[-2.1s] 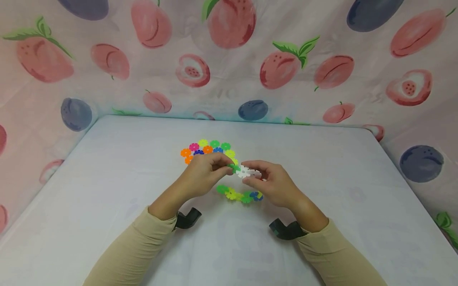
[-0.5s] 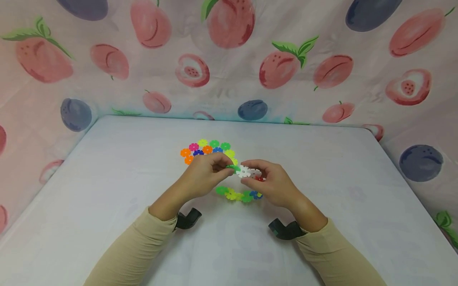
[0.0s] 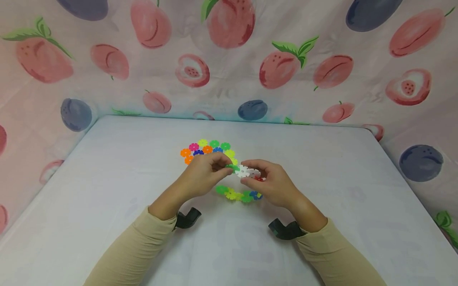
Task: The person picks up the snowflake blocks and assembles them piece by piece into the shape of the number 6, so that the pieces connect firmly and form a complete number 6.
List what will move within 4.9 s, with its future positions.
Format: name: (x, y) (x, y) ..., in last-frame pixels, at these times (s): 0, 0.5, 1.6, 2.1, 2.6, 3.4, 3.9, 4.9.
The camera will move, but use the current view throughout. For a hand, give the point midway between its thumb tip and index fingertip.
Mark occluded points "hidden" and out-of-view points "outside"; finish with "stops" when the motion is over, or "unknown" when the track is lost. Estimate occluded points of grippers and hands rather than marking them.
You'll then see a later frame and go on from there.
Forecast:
multicolored snowflake block chain: (254, 195) (254, 194) (255, 194) (255, 194) (255, 194) (251, 197) (248, 200) (244, 201)
green snowflake block: (233, 168) (235, 168) (240, 164) stops
white snowflake block: hidden hidden (201, 163) (201, 167) (202, 171) (227, 165) (233, 165) (233, 168)
left hand: (234, 171) (235, 172) (201, 165) (203, 169) (205, 169) (229, 165) (233, 166) (232, 171)

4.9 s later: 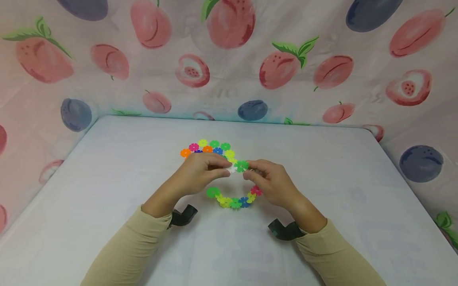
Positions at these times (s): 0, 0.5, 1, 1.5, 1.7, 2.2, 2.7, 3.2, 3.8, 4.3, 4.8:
green snowflake block: (241, 166) (240, 168) (246, 169) (258, 167) (258, 167) (257, 167) stops
white snowflake block: (233, 168) (232, 171) (236, 170) (246, 166) (247, 165) (246, 168) stops
orange snowflake block: (190, 161) (190, 161) (190, 161) (190, 161) (190, 161) (190, 161) (193, 166) (194, 172) (209, 163) (233, 171) (233, 170)
left hand: (232, 172) (232, 173) (237, 170) (213, 152) (198, 150) (193, 166) (193, 164) (197, 172) (211, 165) (233, 170) (234, 169)
right hand: (244, 171) (243, 171) (246, 172) (253, 169) (251, 166) (248, 168) (248, 169) stops

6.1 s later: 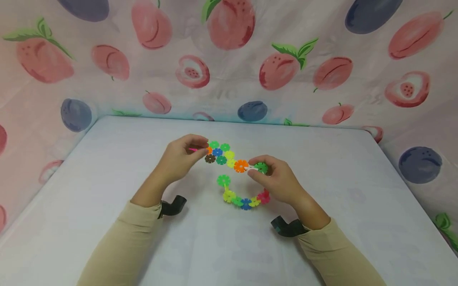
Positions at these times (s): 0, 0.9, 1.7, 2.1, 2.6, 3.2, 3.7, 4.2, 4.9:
orange snowflake block: hidden (187, 158) (184, 168) (183, 169) (203, 161) (221, 163) (231, 165) (235, 167) (235, 166)
left hand: (209, 148) (188, 159) (186, 166) (186, 168) (205, 161) (223, 165) (230, 166) (235, 169) (234, 170)

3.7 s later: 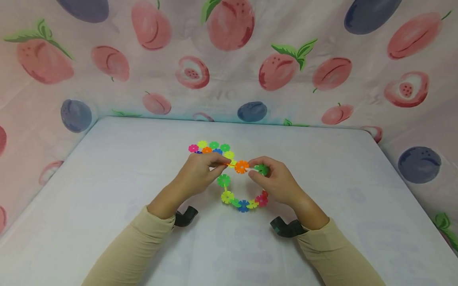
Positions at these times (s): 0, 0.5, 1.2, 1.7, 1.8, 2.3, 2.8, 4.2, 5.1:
multicolored snowflake block chain: (243, 206) (246, 208) (246, 209) (246, 213) (246, 215) (245, 218) (246, 223) (224, 186) (221, 182)
green snowflake block: (262, 170) (263, 172) (264, 171) (264, 171) (264, 172) (264, 173) (263, 173) hidden (262, 184)
orange snowflake block: (242, 167) (245, 168) (246, 168) (246, 167) (246, 167) (247, 167) (247, 168) (258, 161) (258, 166)
orange snowflake block: (230, 165) (235, 167) (234, 167) (235, 171) (235, 171) (238, 170) (237, 170) (247, 159) (247, 163)
left hand: (230, 166) (234, 169) (234, 170) (234, 174) (235, 174) (238, 174) (239, 174) (232, 164) (237, 162)

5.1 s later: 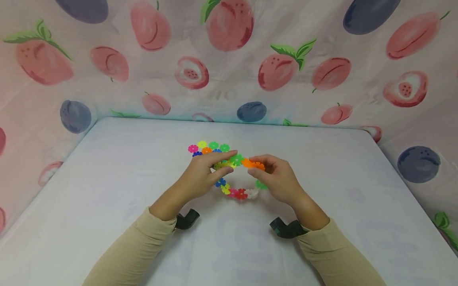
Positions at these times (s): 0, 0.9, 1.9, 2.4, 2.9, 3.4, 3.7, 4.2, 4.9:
multicolored snowflake block chain: (220, 183) (218, 185) (235, 196) (238, 182) (252, 191) (253, 194) (253, 196) (238, 201) (200, 201)
green snowflake block: (261, 184) (261, 187) (265, 161) (256, 140) (249, 149) (242, 158) (237, 164) (227, 164) (192, 161)
white snowflake block: hidden hidden (255, 156) (246, 138) (239, 152) (233, 163) hidden hidden hidden
orange snowflake block: (258, 166) (256, 167) (246, 152) (235, 137) (229, 154) (225, 168) (220, 168) (210, 168) (176, 160)
orange snowflake block: (247, 163) (246, 165) (236, 156) (226, 144) (224, 161) (223, 178) (221, 183) (200, 181) (170, 178)
left hand: (237, 162) (235, 163) (232, 160) (226, 152) (229, 156) (227, 167) (229, 166) (226, 167) (193, 165)
right hand: (250, 166) (249, 166) (257, 157) (260, 154) (258, 156) (253, 162) (248, 167) (244, 169) (236, 165)

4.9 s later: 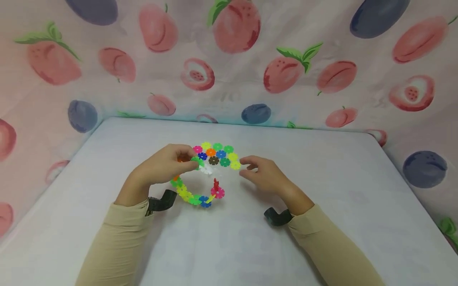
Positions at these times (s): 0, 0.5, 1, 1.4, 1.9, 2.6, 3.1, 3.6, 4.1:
multicolored snowflake block chain: (205, 202) (203, 208) (203, 208) (203, 209) (205, 209) (212, 210) (212, 205) stops
green snowflake block: (198, 162) (195, 169) (198, 172) (199, 173) (201, 174) (209, 176) (211, 176) stops
yellow snowflake block: (235, 165) (235, 166) (235, 172) (237, 179) (240, 170) (219, 175) (222, 173) stops
left hand: (198, 165) (197, 171) (199, 175) (199, 176) (201, 176) (208, 177) (211, 178) (212, 175) (214, 172)
right hand: (241, 167) (238, 169) (238, 175) (237, 178) (238, 174) (222, 177) (223, 177) (224, 174) (224, 172)

